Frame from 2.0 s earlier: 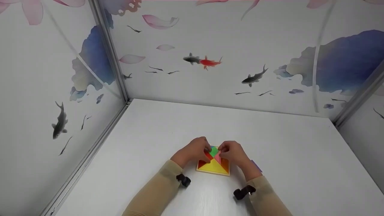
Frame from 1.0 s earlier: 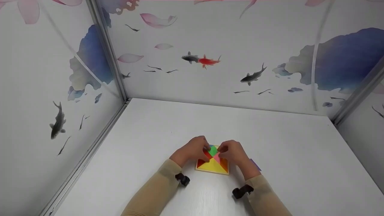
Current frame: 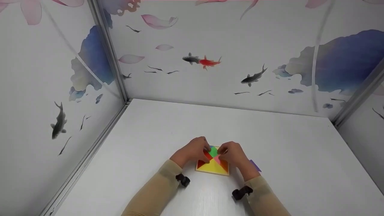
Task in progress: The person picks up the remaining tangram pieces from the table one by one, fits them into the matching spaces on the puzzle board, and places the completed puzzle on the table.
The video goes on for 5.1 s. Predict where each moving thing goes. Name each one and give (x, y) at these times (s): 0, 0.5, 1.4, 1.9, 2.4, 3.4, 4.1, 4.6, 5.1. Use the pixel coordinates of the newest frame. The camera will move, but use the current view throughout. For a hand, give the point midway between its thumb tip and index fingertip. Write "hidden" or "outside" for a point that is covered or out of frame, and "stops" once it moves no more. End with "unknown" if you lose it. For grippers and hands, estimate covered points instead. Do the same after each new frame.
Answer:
right hand: (221, 155) (221, 155) (221, 155) (224, 155) (234, 151) (249, 162) (250, 161) stops

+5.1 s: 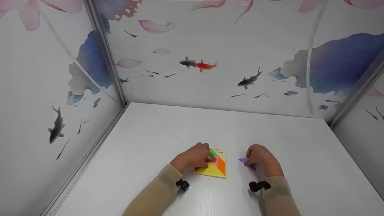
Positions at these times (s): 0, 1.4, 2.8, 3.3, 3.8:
purple triangular tangram piece: (248, 163) (244, 156) (239, 154) (237, 154) (234, 153)
right hand: (249, 161) (246, 154) (241, 151) (239, 150) (236, 149)

